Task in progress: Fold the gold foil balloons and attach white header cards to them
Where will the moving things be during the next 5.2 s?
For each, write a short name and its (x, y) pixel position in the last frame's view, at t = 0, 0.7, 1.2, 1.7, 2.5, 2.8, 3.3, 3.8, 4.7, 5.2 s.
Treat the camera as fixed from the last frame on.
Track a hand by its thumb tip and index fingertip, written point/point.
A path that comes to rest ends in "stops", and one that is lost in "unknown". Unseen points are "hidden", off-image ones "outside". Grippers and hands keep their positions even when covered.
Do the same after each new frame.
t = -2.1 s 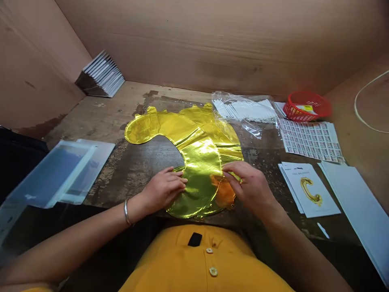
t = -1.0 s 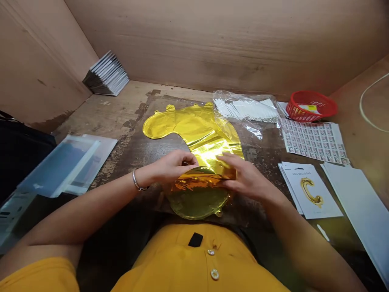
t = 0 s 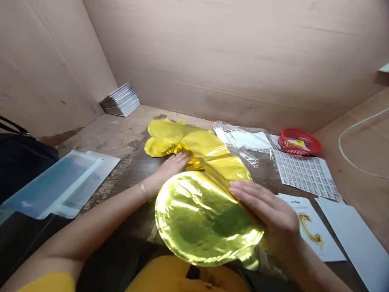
gold foil letter C balloon: (210, 178) (207, 186) (203, 186) (197, 186) (201, 189) (197, 189) (199, 196) (195, 184) (198, 182) (201, 168)
left hand: (184, 169)/(185, 168) (195, 207)/(203, 201) (180, 195)/(187, 188) (179, 194)/(180, 179) (190, 216)/(199, 204) (189, 235)/(199, 213) (189, 239)/(201, 220) (183, 228)/(189, 213) (170, 169)/(168, 165) (188, 153)/(189, 149)
right hand: (245, 205)/(233, 191) (225, 180)/(221, 180) (202, 163)/(206, 167) (199, 185)/(196, 171) (195, 211)/(196, 187) (200, 231)/(199, 198) (229, 252)/(225, 220) (199, 202)/(192, 191) (203, 205)/(192, 192) (219, 199)/(214, 178)

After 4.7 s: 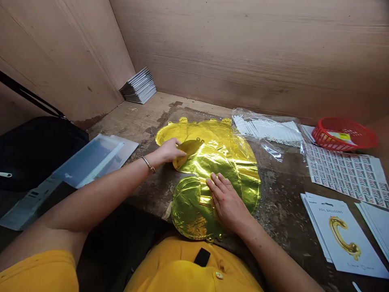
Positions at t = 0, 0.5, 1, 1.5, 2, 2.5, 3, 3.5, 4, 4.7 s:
gold foil letter C balloon: (213, 172) (219, 156) (226, 186) (214, 181) (211, 167) (211, 167) (211, 167) (211, 169) (217, 169) (217, 191)
left hand: (185, 156)/(183, 152) (206, 139)/(207, 135) (212, 215)/(214, 216) (198, 230)/(214, 200) (197, 180)/(192, 156) (211, 184)/(216, 171) (203, 170)/(202, 154) (204, 170)/(206, 153) (207, 175)/(209, 157) (201, 199)/(203, 200)
right hand: (216, 195)/(206, 180) (235, 190)/(231, 168) (261, 215)/(259, 190) (236, 203)/(228, 203) (231, 180)/(236, 188) (230, 180)/(232, 187) (212, 187)/(214, 168) (211, 188)/(215, 167) (229, 189)/(221, 180) (232, 222)/(222, 204)

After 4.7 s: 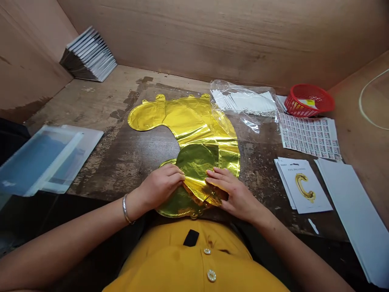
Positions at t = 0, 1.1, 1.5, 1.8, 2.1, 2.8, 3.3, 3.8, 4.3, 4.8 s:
gold foil letter C balloon: (199, 170) (199, 158) (197, 157) (198, 160) (207, 183) (205, 182) (203, 175) (203, 175) (217, 171) (363, 207)
left hand: (183, 180)/(186, 181) (184, 173)/(196, 167) (185, 178)/(189, 158) (192, 182)/(190, 184) (206, 206)/(210, 196) (193, 188)/(198, 188) (189, 179)/(191, 170) (192, 185)/(202, 181) (199, 161)/(203, 161) (287, 194)/(306, 175)
right hand: (216, 196)/(205, 181) (212, 163)/(217, 167) (204, 176)/(198, 165) (207, 178)/(201, 169) (223, 193)/(209, 190) (219, 193)/(209, 188) (215, 180)/(218, 183) (213, 186)/(205, 175) (245, 179)/(234, 172) (362, 220)/(354, 215)

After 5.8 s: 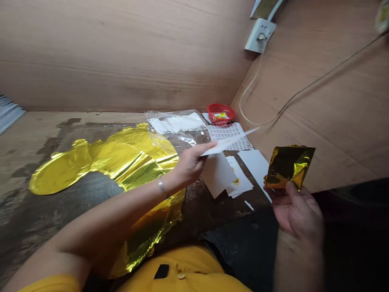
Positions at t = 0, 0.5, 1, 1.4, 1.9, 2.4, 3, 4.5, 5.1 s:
gold foil letter C balloon: (290, 168) (140, 196) hidden hidden hidden hidden hidden hidden hidden
white folded header card: (222, 158) (117, 184) (141, 195) (141, 195) (146, 194) (120, 203) (147, 177) (148, 184) (146, 185)
left hand: (208, 154)/(217, 146) (103, 182)/(115, 176) (123, 204)/(136, 188) (130, 202)/(133, 184) (127, 190)/(131, 188) (114, 205)/(121, 196) (70, 212)/(75, 203) outside outside
right hand: (284, 181)/(282, 176) (148, 193)/(155, 188) (148, 193)/(145, 187) (152, 199)/(153, 199) (160, 195)/(162, 180) (148, 205)/(137, 186) (151, 181)/(156, 177) (152, 185)/(158, 184) (150, 185)/(155, 186)

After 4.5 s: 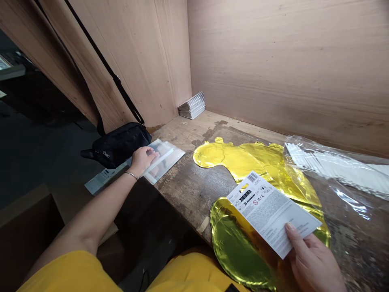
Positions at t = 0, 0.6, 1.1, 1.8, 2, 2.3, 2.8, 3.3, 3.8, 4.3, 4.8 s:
white folded header card: (272, 213) (271, 212) (341, 244) (285, 240) (286, 240) (278, 235) (307, 220) (278, 218) (272, 215) (275, 217) (273, 222)
clear plastic sleeve: (152, 157) (149, 150) (241, 197) (238, 199) (237, 198) (236, 199) (283, 185) (274, 206) (272, 207) (275, 211) (274, 220)
left hand: (154, 153)/(154, 153) (141, 139)/(143, 140) (245, 201)/(245, 203) (246, 216)/(256, 203) (244, 216)/(254, 203) (241, 219)/(253, 206) (245, 180)/(239, 167) (278, 216)/(272, 207) (267, 207)/(263, 200) (271, 213)/(266, 204) (272, 221)/(268, 213)
right hand: (283, 221)/(277, 220) (282, 220)/(276, 220) (381, 264)/(362, 256) (308, 252)/(294, 246) (308, 250)/(294, 245) (302, 245)/(289, 241) (336, 241)/(312, 225) (301, 252)/(289, 251) (290, 247)/(277, 248) (285, 252)/(275, 261) (287, 251)/(277, 263)

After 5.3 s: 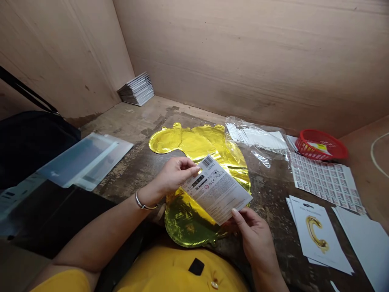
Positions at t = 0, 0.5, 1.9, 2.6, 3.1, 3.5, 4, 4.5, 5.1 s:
white folded header card: (216, 189) (220, 193) (210, 185) (211, 182) stops
clear plastic sleeve: (215, 189) (219, 193) (210, 189) (211, 186) stops
white straw: hidden hidden hidden hidden hidden hidden hidden (255, 146) (244, 222)
left hand: (203, 170)/(198, 172) (201, 180)/(202, 174) (200, 201)/(197, 195) (207, 207)/(210, 198) (218, 207)/(217, 189) (215, 207)/(217, 189) (215, 207)/(217, 189) (217, 206)/(217, 189) (221, 201)/(217, 191)
right hand: (232, 212)/(231, 218) (234, 211)/(234, 218) (224, 195)/(230, 203) (227, 215)/(223, 215) (241, 144)/(240, 142) (238, 141)/(239, 140) (238, 140)/(240, 141) (254, 148)/(252, 147) (261, 250)/(258, 259)

